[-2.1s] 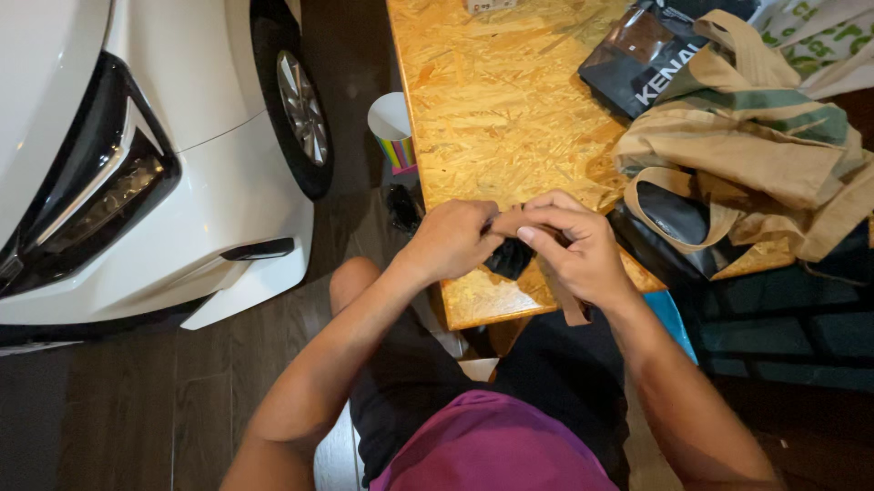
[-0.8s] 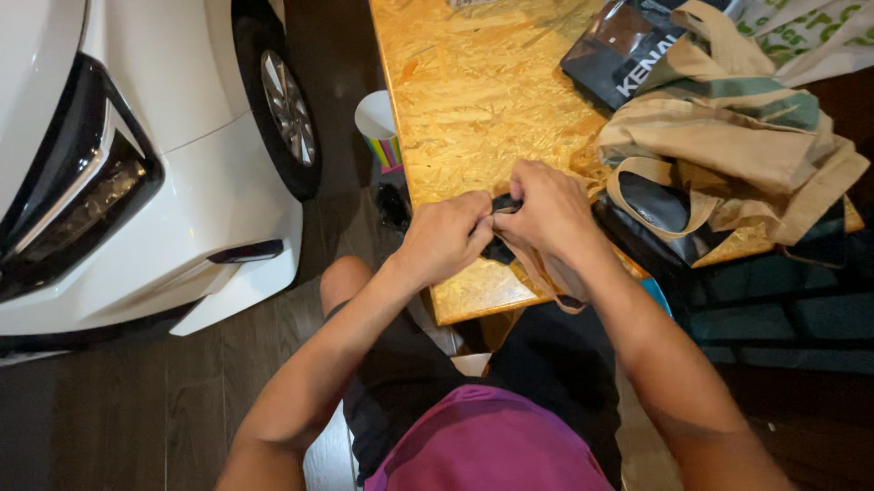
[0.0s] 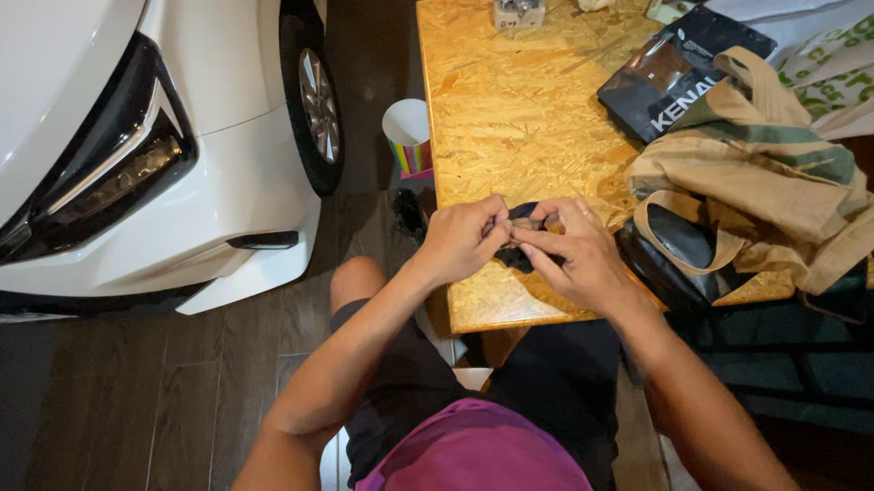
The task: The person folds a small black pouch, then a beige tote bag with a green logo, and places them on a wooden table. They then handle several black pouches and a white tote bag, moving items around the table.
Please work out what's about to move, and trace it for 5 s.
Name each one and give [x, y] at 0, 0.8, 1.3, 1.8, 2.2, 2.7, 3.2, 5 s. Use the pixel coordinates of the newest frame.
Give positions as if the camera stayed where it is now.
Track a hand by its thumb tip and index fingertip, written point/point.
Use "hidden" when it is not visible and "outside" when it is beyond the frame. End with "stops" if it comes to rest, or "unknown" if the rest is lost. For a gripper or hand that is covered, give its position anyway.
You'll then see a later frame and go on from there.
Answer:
small black fabric pouch with brown straps: [519, 237] [517, 229] [524, 223] [517, 211] [531, 217] [539, 213] [542, 210] hidden
beige tote bag with green logo: [754, 184] [754, 184] [754, 184] [754, 184] [754, 184] [754, 184] [754, 184] [679, 98]
left hand: [510, 224]/[499, 223] [500, 211]/[495, 216] [509, 233]/[498, 230] [495, 203]/[484, 213] [520, 243]/[511, 241] [524, 235]/[511, 238] [554, 215]/[524, 169] [668, 301]/[648, 203]
right hand: [529, 251]/[517, 233] [523, 242]/[541, 216] [517, 230]/[515, 209] [512, 238]/[514, 210] [520, 236]/[527, 216] [523, 232]/[520, 233] [533, 227]/[523, 218] [696, 15]/outside

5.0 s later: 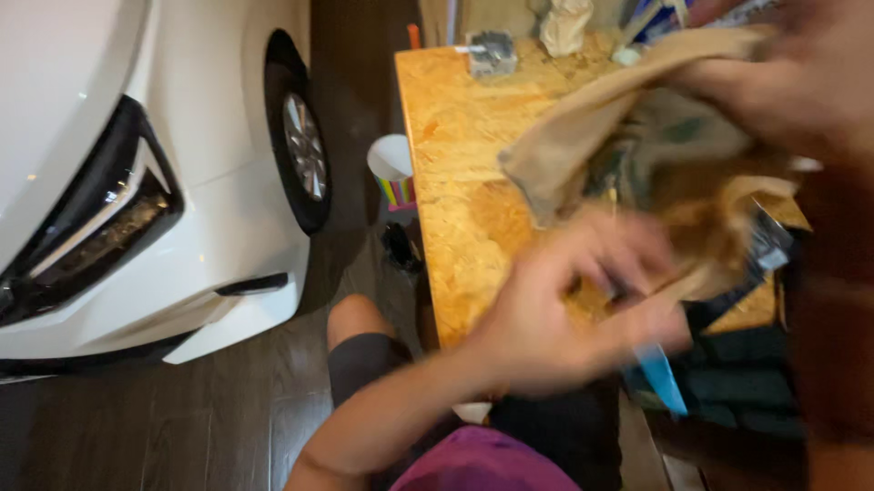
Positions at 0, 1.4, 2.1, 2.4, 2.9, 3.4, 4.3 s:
beige tote bag with green logo: [655, 157] [580, 264] [644, 273] [616, 217] [568, 249] [604, 281] [604, 281]
black socks with grey band: hidden hidden hidden hidden [744, 176] [602, 222] [575, 200]
left hand: [660, 348]/[635, 253] [548, 215]/[571, 175] [524, 181]/[501, 148] [447, 167]/[455, 170] [471, 194]/[460, 181] [562, 175]/[635, 200] [520, 189]/[555, 183]
right hand: [664, 81]/[683, 19] [608, 275]/[599, 263] [581, 226]/[581, 207] [651, 193]/[657, 164] [791, 181]/[793, 131] [615, 262]/[649, 196] [744, 155]/[755, 135]

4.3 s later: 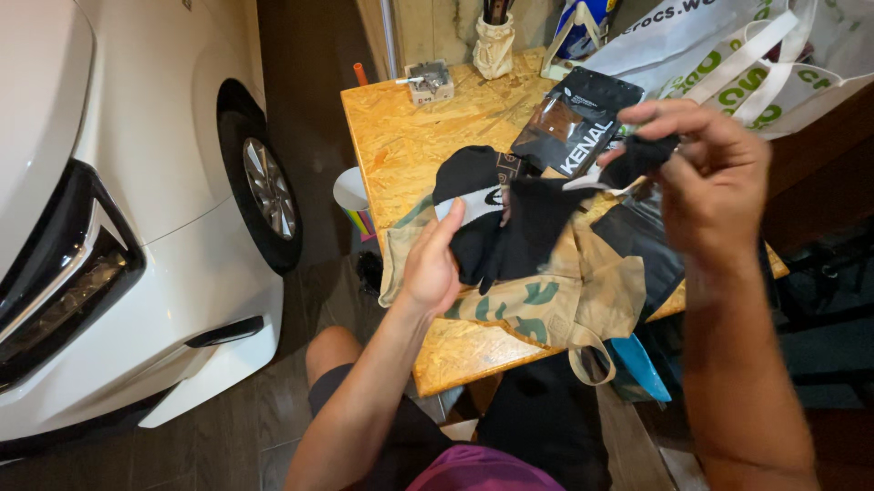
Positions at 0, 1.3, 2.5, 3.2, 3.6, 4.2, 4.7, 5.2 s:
beige tote bag with green logo: [519, 289] [519, 289] [518, 259] [463, 263] [492, 302] [469, 303] [465, 306] [469, 316]
black socks with grey band: [508, 211] [493, 201] [677, 218] [682, 225] stops
left hand: [460, 207]/[493, 197] [485, 189]/[501, 177] [516, 247]/[479, 175] [352, 259]/[343, 265] [379, 228]/[367, 199] [400, 226]/[397, 212] [385, 211]/[397, 217] [400, 226]/[390, 236]
right hand: [645, 153]/[647, 135] [507, 156]/[520, 90] [662, 198]/[651, 175] [546, 229]/[558, 210] [590, 193]/[587, 149] [536, 265]/[528, 220] [526, 247]/[525, 226] [554, 250]/[549, 248]

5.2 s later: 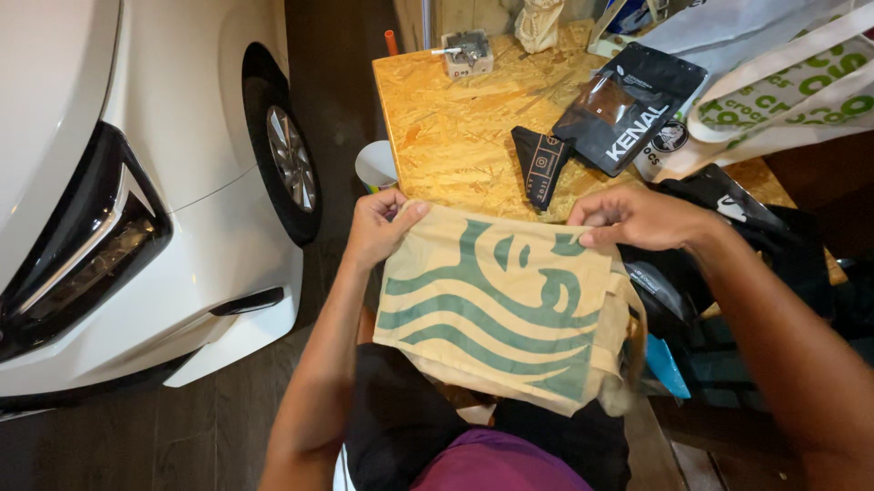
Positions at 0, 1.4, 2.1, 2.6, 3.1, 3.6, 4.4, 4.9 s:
beige tote bag with green logo: [494, 303] [498, 277] [503, 290] [494, 306] [486, 309] [484, 306] stops
left hand: [425, 204]/[413, 215] [381, 323]/[370, 316] [408, 324]/[404, 296] [411, 345]/[403, 310] [414, 334]/[404, 289] [408, 328]/[406, 271] [391, 247]/[403, 252] [418, 283]/[398, 240]
right hand: [584, 238]/[579, 236] [593, 336]/[568, 321] [570, 378]/[555, 349] [591, 359]/[586, 332] [582, 355]/[575, 322] [567, 333]/[561, 308] [560, 296]/[580, 303] [559, 306]/[570, 313]

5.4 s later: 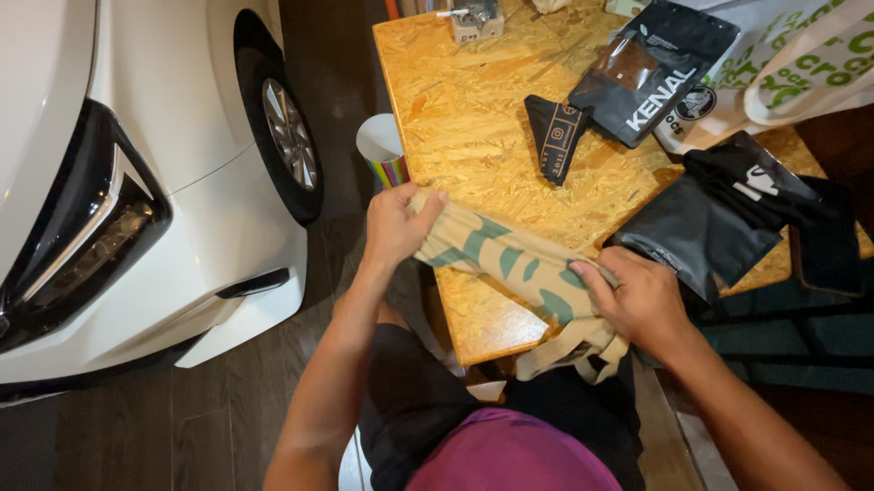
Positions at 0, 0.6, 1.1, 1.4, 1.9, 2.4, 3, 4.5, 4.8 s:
beige tote bag with green logo: [508, 262] [500, 253] [488, 253] [489, 253] [483, 254] [482, 239] [490, 231] [500, 237] [506, 237]
left hand: [444, 195]/[429, 204] [439, 216]/[416, 232] [429, 203]/[429, 212] [427, 198]/[434, 204] [435, 203]/[431, 196] [398, 207]/[406, 204] [416, 193]/[422, 191] [437, 204]/[439, 185] [444, 209]/[451, 192]
right hand: [576, 269]/[602, 277] [587, 249]/[585, 237] [562, 308]/[524, 260] [561, 323]/[540, 266] [401, 193]/[404, 158] [415, 183]/[427, 196] [430, 176]/[424, 175] [463, 187]/[457, 176] [477, 177]/[470, 175]

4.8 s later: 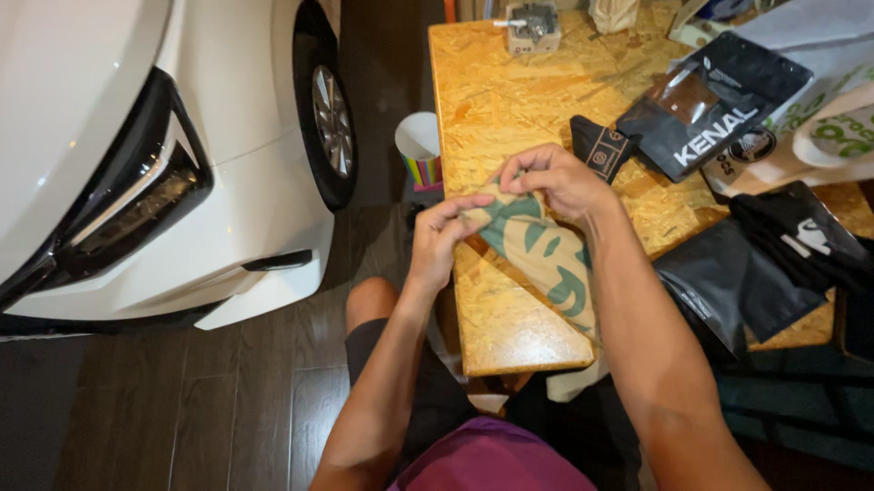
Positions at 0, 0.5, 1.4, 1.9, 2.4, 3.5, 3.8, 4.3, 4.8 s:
beige tote bag with green logo: [535, 252] [533, 244] [541, 247] [542, 251] [529, 248] [482, 218] [450, 227] [463, 179] [484, 170]
left hand: [476, 217]/[485, 200] [492, 208]/[484, 185] [512, 226]/[497, 205] [519, 232]/[526, 228] [517, 247]/[522, 225] [492, 229]/[489, 183] [459, 234]/[467, 200] [478, 184]/[464, 144] [487, 176]/[497, 178]
right hand: [514, 188]/[507, 186] [503, 196]/[488, 177] [529, 211]/[501, 191] [545, 223]/[505, 213] [517, 227]/[517, 225] [527, 250]/[520, 234] [568, 227]/[566, 235] [465, 265]/[473, 280] [477, 253]/[485, 254]

